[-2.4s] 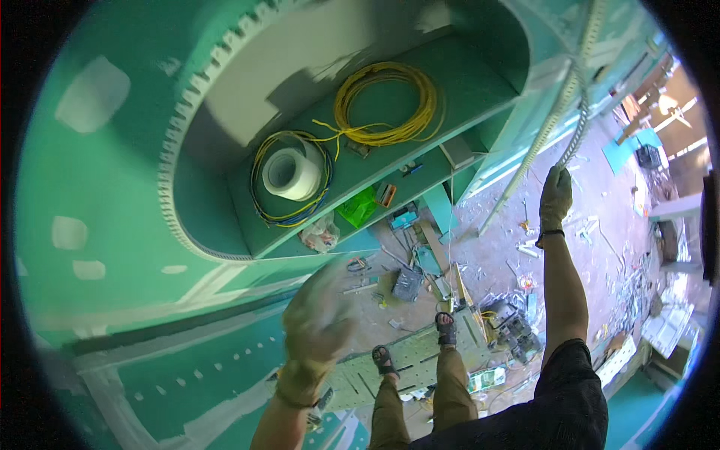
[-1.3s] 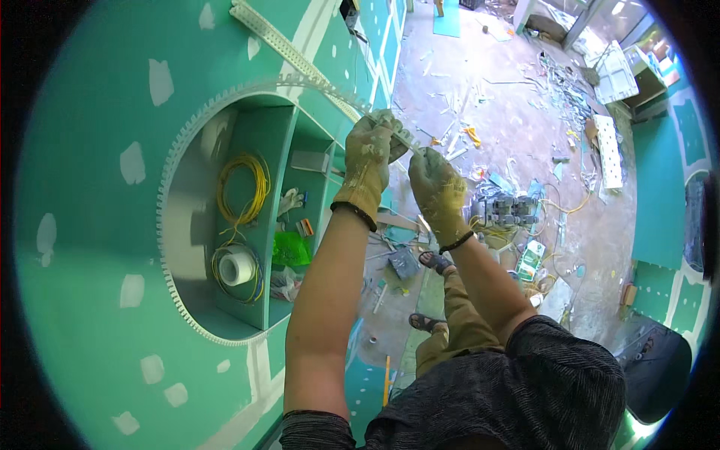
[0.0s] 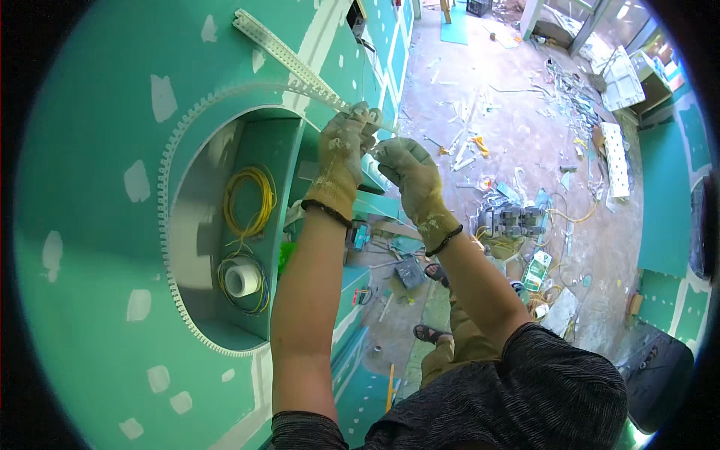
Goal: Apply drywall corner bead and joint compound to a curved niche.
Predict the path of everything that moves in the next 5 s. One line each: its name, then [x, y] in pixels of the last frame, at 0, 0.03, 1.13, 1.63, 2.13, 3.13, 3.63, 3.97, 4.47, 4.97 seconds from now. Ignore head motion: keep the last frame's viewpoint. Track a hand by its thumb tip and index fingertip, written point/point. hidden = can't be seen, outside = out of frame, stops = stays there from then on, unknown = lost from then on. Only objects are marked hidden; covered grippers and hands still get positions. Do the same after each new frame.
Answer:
white notched flexible corner bead: [193, 110] [193, 110] [198, 113] [192, 113] [194, 111] [182, 121] [188, 114] [181, 126] [176, 162] [191, 177]
left hand: [363, 111]/[365, 108] [362, 109]/[364, 107] [359, 87]/[371, 93] [353, 78]/[365, 85] [357, 85]/[366, 85] [350, 92]/[358, 90] [342, 87]/[348, 85] [350, 94]/[357, 92] [343, 106]/[356, 109] [297, 211]/[305, 209]
right hand: [395, 148]/[390, 144] [398, 147]/[391, 142] [399, 122]/[389, 110] [408, 116]/[389, 110] [381, 112]/[396, 116] [394, 123]/[393, 124] [410, 119]/[405, 111] [369, 84]/[377, 60] [329, 103]/[328, 78] [346, 118]/[345, 111]

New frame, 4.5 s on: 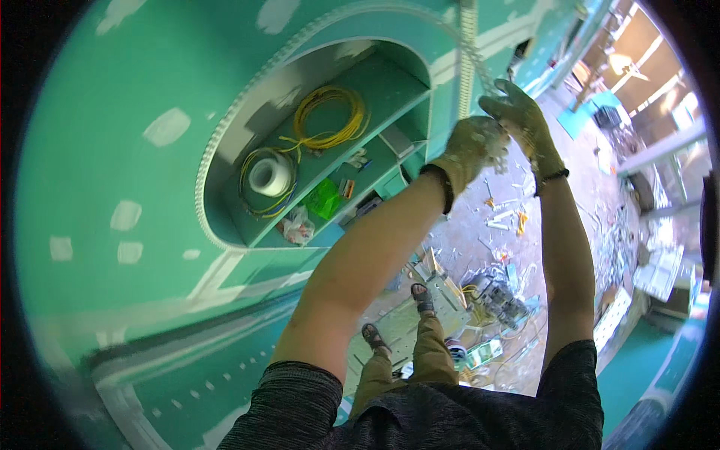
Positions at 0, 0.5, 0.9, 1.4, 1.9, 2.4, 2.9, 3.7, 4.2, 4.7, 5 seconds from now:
white notched flexible corner bead: [309, 30] [291, 59] [272, 75] [269, 79] [264, 84] [264, 83] [313, 128] [325, 194] [324, 216] [313, 278] [331, 304]
left hand: [494, 118]/[503, 130] [382, 163]/[387, 167] [203, 159]/[222, 148] [201, 156]/[211, 146] [197, 159]/[208, 150] [198, 158]/[207, 150] [225, 190]/[250, 175] [299, 201]/[313, 202] [305, 225]/[319, 220] [260, 279]/[277, 258] [300, 299]/[320, 282]
right hand: [485, 105]/[495, 85] [475, 124]/[475, 117] [450, 145]/[452, 140] [447, 124]/[461, 109] [388, 105]/[403, 78] [338, 78]/[342, 62] [403, 104]/[401, 88] [440, 170]/[433, 158] [440, 177]/[433, 164] [475, 206]/[465, 195] [487, 205]/[483, 192]

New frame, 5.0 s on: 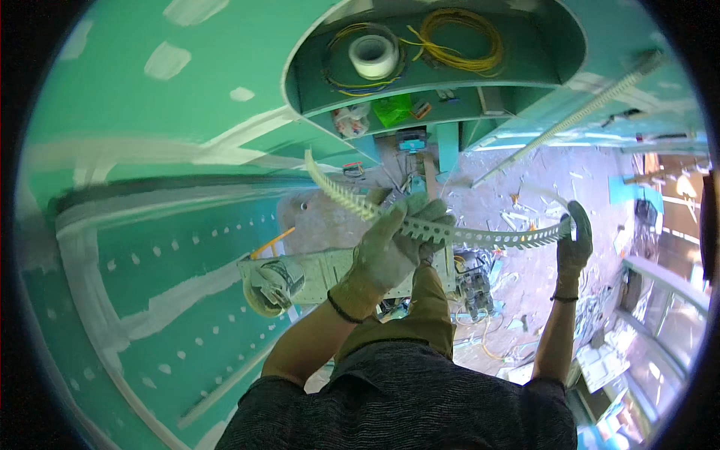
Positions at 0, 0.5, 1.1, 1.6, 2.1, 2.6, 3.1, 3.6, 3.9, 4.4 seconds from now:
white notched flexible corner bead: [467, 237] [486, 252] [363, 288] [287, 316] [300, 282] [305, 284] [307, 273] [302, 256] stops
wide putty knife: [278, 280] [278, 280] [278, 280] [278, 280] [278, 280] [278, 280] [278, 280] [274, 277] [267, 268] [275, 341]
left hand: [394, 206]/[422, 198] [328, 269]/[349, 264] [293, 309]/[310, 292] [300, 350]/[303, 343] [317, 331]/[321, 322] [323, 311]/[325, 309] [323, 291]/[328, 287] [334, 300]/[339, 296] [318, 331]/[325, 329] [280, 334]/[282, 331]
right hand: [567, 217]/[572, 205] [548, 179]/[573, 162] [498, 189]/[497, 169] [352, 224]/[349, 215] [325, 251]/[331, 249] [324, 254]/[329, 253] [299, 264]/[299, 261] [284, 291]/[289, 283] [277, 283]/[279, 278] [270, 299]/[275, 288]

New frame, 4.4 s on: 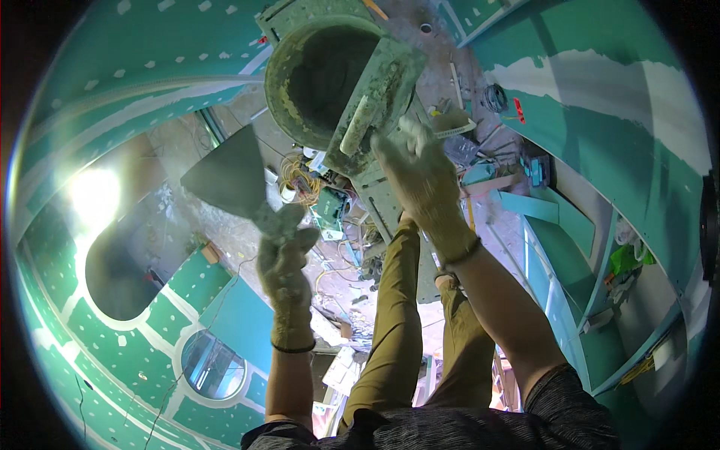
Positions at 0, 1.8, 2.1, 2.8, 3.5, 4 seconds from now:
wide putty knife: [242, 189] [318, 112] [372, 137] [618, 418] [623, 437] outside
rectangular plastering trowel: [370, 110] [513, 292] [545, 301] [559, 395] outside outside
left hand: [289, 231]/[291, 212] [282, 90]/[292, 98] [336, 151]/[338, 146] unknown
right hand: [376, 150]/[399, 135] [522, 302]/[519, 291] [557, 301]/[554, 292] [573, 400]/[574, 392] outside outside

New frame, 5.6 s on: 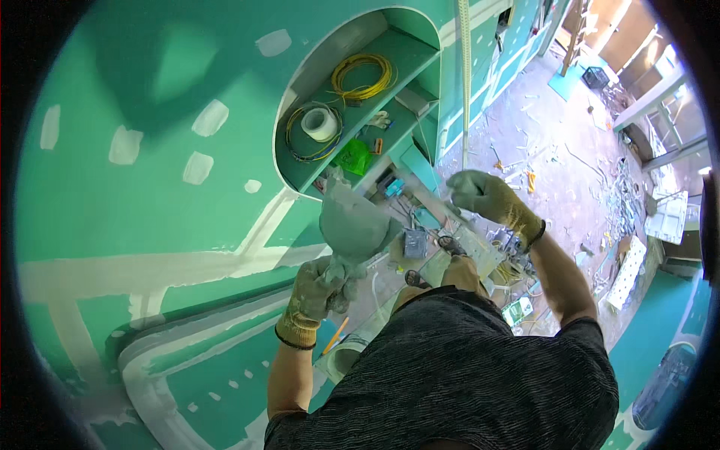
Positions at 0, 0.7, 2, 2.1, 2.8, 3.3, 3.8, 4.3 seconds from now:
wide putty knife: [352, 234] [318, 200] [270, 202] [268, 201] [285, 258] [307, 244] [312, 248] [313, 256]
rectangular plastering trowel: [450, 216] [428, 212] [389, 217] [396, 218] [425, 70] [417, 43] [414, 37] [413, 39]
left hand: [346, 272]/[358, 274] [331, 246]/[336, 241] [289, 238]/[303, 240] [287, 237]/[301, 239] [312, 282]/[315, 276] [333, 271]/[343, 266] [335, 276]/[351, 274] [336, 285]/[352, 279]
right hand: [457, 211]/[451, 189] [438, 206]/[422, 205] [407, 208]/[405, 186] [414, 207]/[413, 188] [430, 71]/[427, 71] [420, 46]/[418, 46] [418, 37]/[415, 38] [416, 40]/[414, 40]

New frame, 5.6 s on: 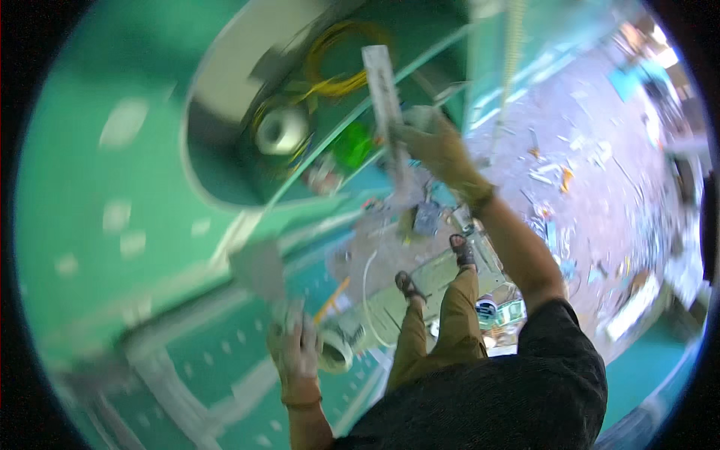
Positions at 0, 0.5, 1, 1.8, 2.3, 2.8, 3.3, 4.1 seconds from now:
wide putty knife: [266, 279] [252, 253] [223, 265] [241, 303] [243, 304] [225, 289] [198, 293] [223, 329]
rectangular plastering trowel: [388, 121] [297, 216] [432, 121] [381, 0] [311, 35] [303, 200] [240, 271] [291, 29]
left hand: [299, 322]/[292, 308] [286, 281]/[294, 277] [251, 301]/[257, 290] [269, 333]/[271, 327] [272, 335]/[274, 331] [255, 321]/[264, 314] [236, 319]/[245, 321] [248, 355]/[252, 344]
right hand: [403, 132]/[402, 120] [343, 225]/[340, 198] [442, 117]/[439, 122] [374, 7]/[376, 9] [309, 42]/[324, 41] [322, 201]/[323, 182] [277, 272]/[267, 259] [292, 39]/[301, 32]

